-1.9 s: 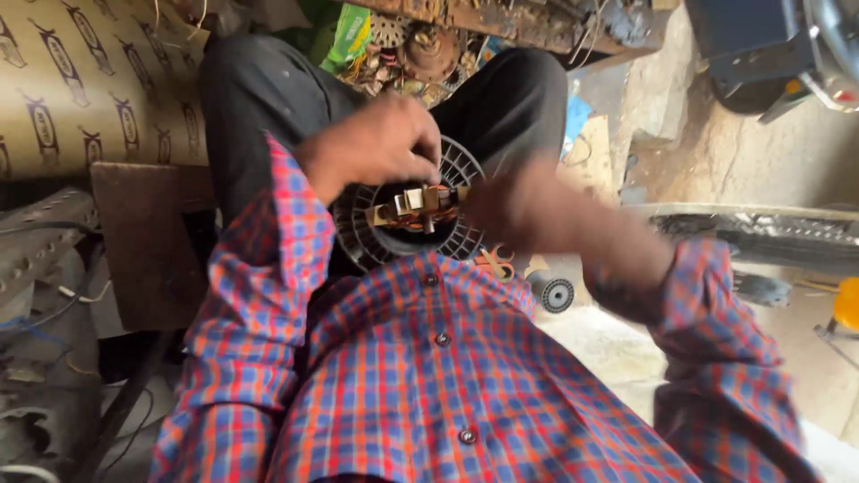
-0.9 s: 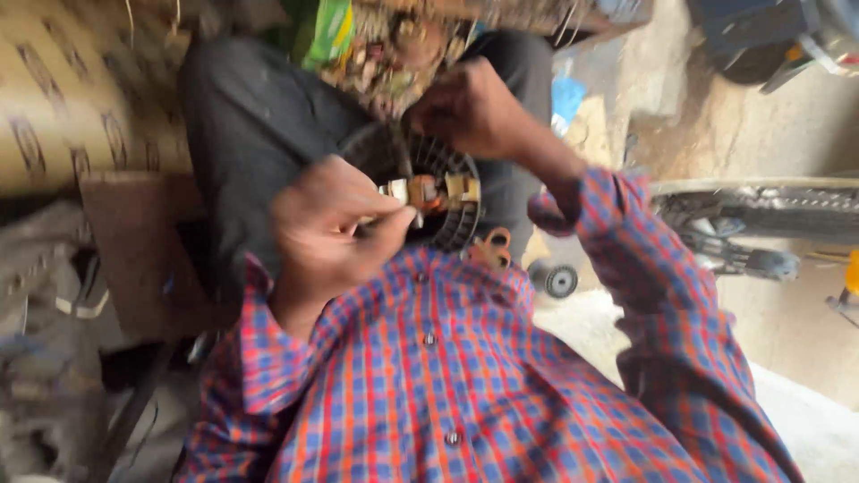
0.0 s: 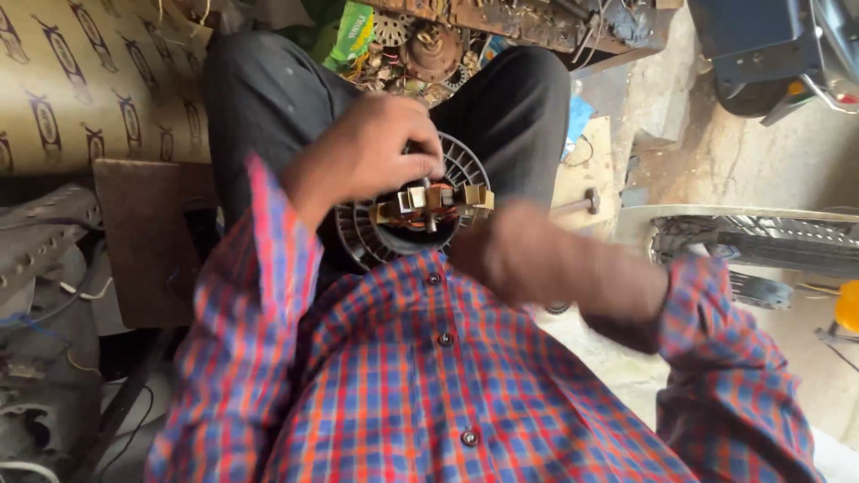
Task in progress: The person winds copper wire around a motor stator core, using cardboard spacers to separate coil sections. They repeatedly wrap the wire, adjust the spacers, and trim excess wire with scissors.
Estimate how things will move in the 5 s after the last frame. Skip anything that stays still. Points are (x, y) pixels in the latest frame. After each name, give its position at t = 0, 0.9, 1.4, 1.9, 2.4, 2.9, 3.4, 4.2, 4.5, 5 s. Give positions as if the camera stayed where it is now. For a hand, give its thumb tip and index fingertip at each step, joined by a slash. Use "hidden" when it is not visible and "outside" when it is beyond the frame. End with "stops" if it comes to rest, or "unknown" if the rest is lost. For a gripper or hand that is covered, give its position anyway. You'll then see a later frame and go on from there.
thin copper wire: (448, 239) hidden hidden hidden (445, 154) (469, 189) hidden hidden hidden hidden
left hand: (455, 163)/(453, 150) (424, 239)/(409, 232) (447, 208)/(439, 199) (452, 166)/(444, 153) (404, 211)/(390, 186) (427, 170)/(413, 161) (424, 243)/(424, 239) (456, 170)/(448, 154) (420, 247)/(414, 242) (453, 195)/(450, 181)
right hand: (481, 247)/(475, 243) (455, 182)/(446, 177) (458, 259)/(457, 250) (488, 248)/(485, 245) (465, 145)/(463, 136) (496, 189)/(487, 180) (434, 168)/(431, 157) (477, 242)/(476, 236) (455, 176)/(459, 173) (462, 298)/(447, 284)

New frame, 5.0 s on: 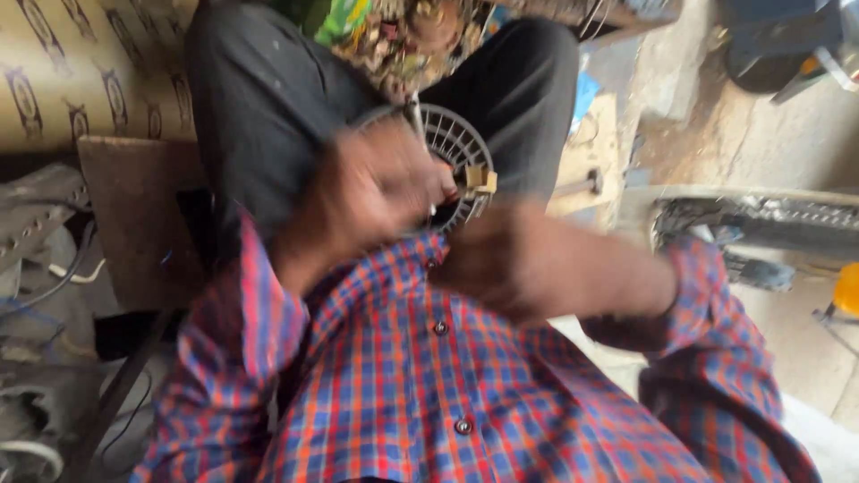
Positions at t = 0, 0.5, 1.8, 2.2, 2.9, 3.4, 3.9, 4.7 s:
thin copper wire: hidden (471, 130) hidden (450, 234) (448, 226) hidden hidden (448, 218)
left hand: (449, 175)/(446, 160) (423, 228)/(423, 222) (423, 228)/(424, 222) (442, 144)/(435, 134) (443, 163)/(437, 152) (461, 160)/(450, 136) (450, 144)/(429, 133) (443, 153)/(437, 137)
right hand: (458, 282)/(442, 268) (488, 119)/(501, 109) (450, 167)/(465, 156) (463, 253)/(471, 249) (471, 257)/(467, 248) (487, 207)/(465, 204) (494, 130)/(485, 125) (475, 245)/(471, 237)

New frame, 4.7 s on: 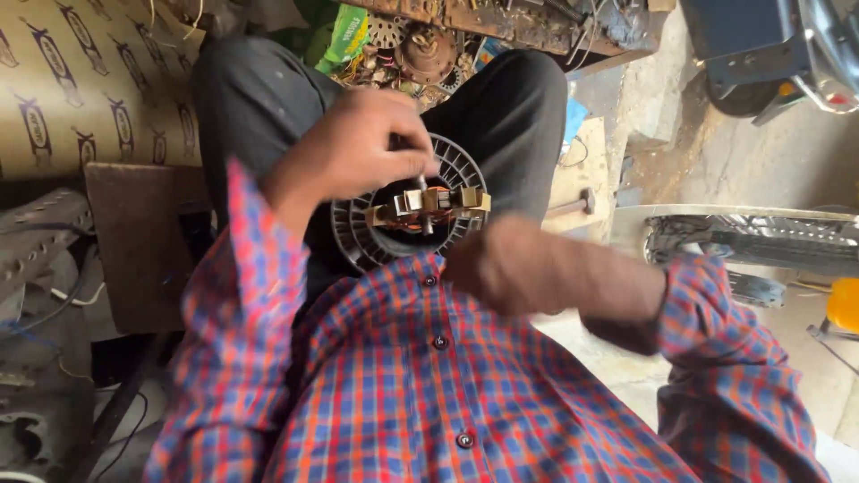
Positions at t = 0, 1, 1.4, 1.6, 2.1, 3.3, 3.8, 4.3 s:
motor stator with shaft and copper coils: (425, 205) (439, 201) (427, 202) (426, 205) (424, 204) (428, 201) (443, 202) (426, 204)
thin copper wire: (448, 239) (476, 156) (488, 118) (513, 115) (463, 208) hidden hidden hidden
left hand: (443, 176)/(437, 161) (431, 190)/(421, 192) (450, 159)/(421, 148) (438, 129)/(413, 130) (430, 145)/(422, 135) (419, 242)/(416, 239) (441, 185)/(442, 175) (464, 162)/(452, 146)
right hand: (475, 265)/(471, 257) (451, 135)/(446, 126) (542, 62)/(533, 69) (577, 63)/(560, 67) (490, 218)/(484, 210) (441, 187)/(441, 174) (467, 253)/(456, 240) (483, 247)/(476, 233)

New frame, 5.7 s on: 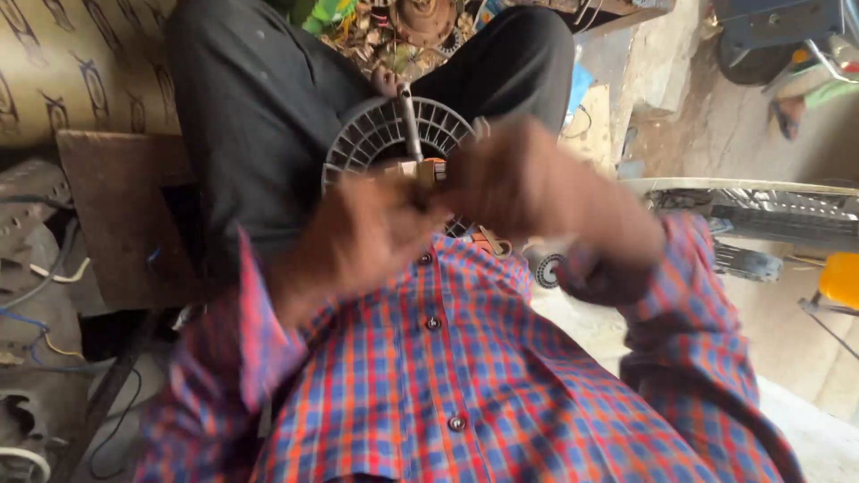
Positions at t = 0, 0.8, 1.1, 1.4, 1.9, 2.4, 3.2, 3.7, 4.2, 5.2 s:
motor stator with shaft and copper coils: (420, 174) (426, 173) (422, 180) (417, 175) (428, 175) (413, 185) (425, 181) (402, 186) (439, 181) (391, 182)
thin copper wire: hidden (430, 130) (445, 133) (460, 136) (488, 142) (453, 182) (442, 124) (463, 185) hidden hidden
left hand: (427, 191)/(424, 182) (418, 202)/(412, 200) (464, 143)/(439, 124) (425, 218)/(429, 204) (418, 180)/(422, 147) (413, 137)/(407, 125) (407, 151)/(400, 155) (410, 155)/(401, 144) (422, 201)/(437, 124) (381, 204)/(368, 191)
right hand: (449, 216)/(431, 208) (437, 127)/(442, 115) (490, 129)/(476, 131) (429, 240)/(422, 229) (534, 135)/(528, 126) (483, 206)/(474, 196) (452, 100)/(448, 91) (475, 198)/(476, 183) (450, 303)/(439, 266) (450, 285)/(444, 262)

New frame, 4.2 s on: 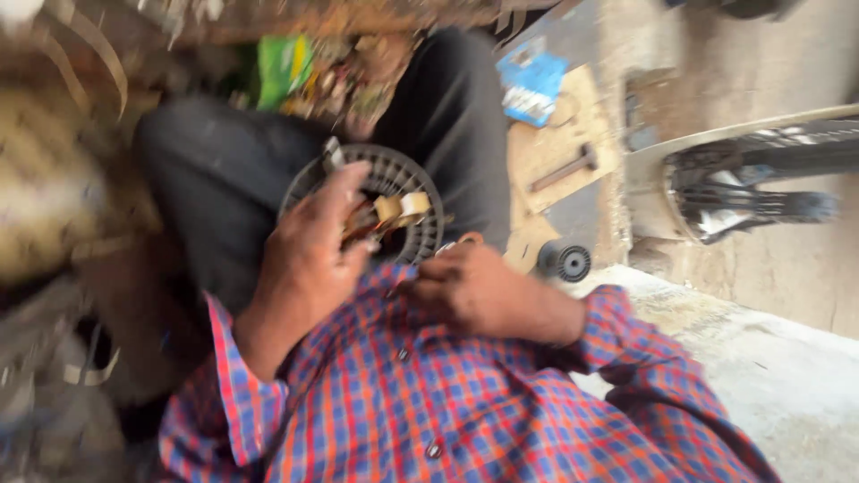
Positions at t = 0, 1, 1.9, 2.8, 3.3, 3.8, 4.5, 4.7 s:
motor stator with shaft and copper coils: (376, 215) (351, 222) (379, 204) (388, 206) (371, 214) (377, 204) (385, 205) (385, 213)
thin copper wire: hidden hidden hidden (399, 154) (443, 120) (443, 120) (407, 172) (398, 185)
left hand: (370, 236)/(354, 166) (348, 244)/(329, 236) (396, 228)/(386, 232) (394, 232)/(384, 203) (378, 227)/(334, 170) (381, 219)/(371, 202) (381, 210)/(374, 197) (389, 224)/(382, 208)
right hand: (428, 324)/(408, 291) (431, 305)/(421, 284) (454, 201)/(453, 193) (413, 141)/(416, 133) (401, 226)/(416, 204) (399, 201)/(409, 187) (415, 197)/(396, 174) (420, 208)/(403, 191)

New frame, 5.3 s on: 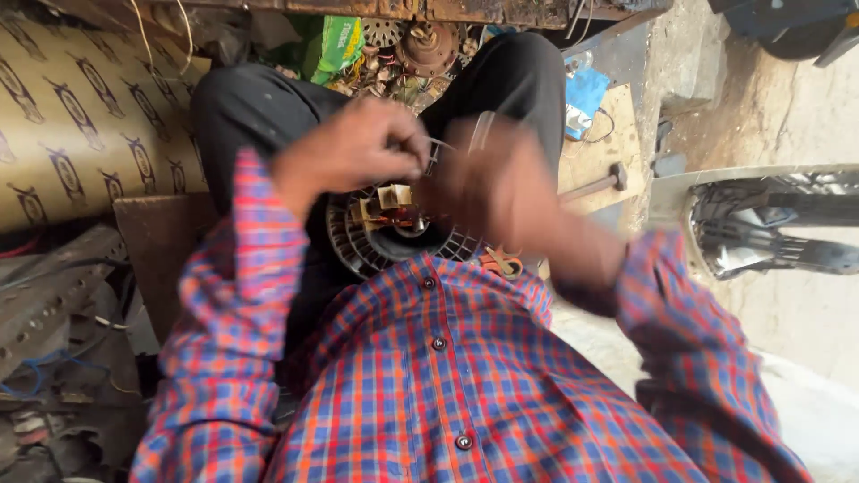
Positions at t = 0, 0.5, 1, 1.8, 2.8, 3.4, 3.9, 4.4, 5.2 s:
motor stator with shaft and copper coils: (405, 208) (417, 202) (420, 194) (408, 203) (427, 189) (425, 191) (415, 196) (417, 203) (414, 196)
thin copper wire: (440, 144) (438, 103) (440, 145) hidden (432, 146) (433, 145) (431, 190) (428, 246) (463, 166)
left hand: (445, 156)/(436, 141) (432, 153)/(416, 140) (421, 198)/(417, 183) (437, 157)/(425, 147) (404, 198)/(400, 190) (404, 204)/(400, 196) (413, 219)/(418, 198) (426, 186)/(417, 170) (409, 220)/(410, 207)
right hand: (437, 200)/(442, 195) (455, 122)/(456, 120) (464, 131)/(466, 122) (449, 174)/(458, 164) (456, 141)/(460, 136) (456, 140)/(459, 132) (468, 196)/(465, 188) (459, 271)/(458, 263) (475, 180)/(473, 170)

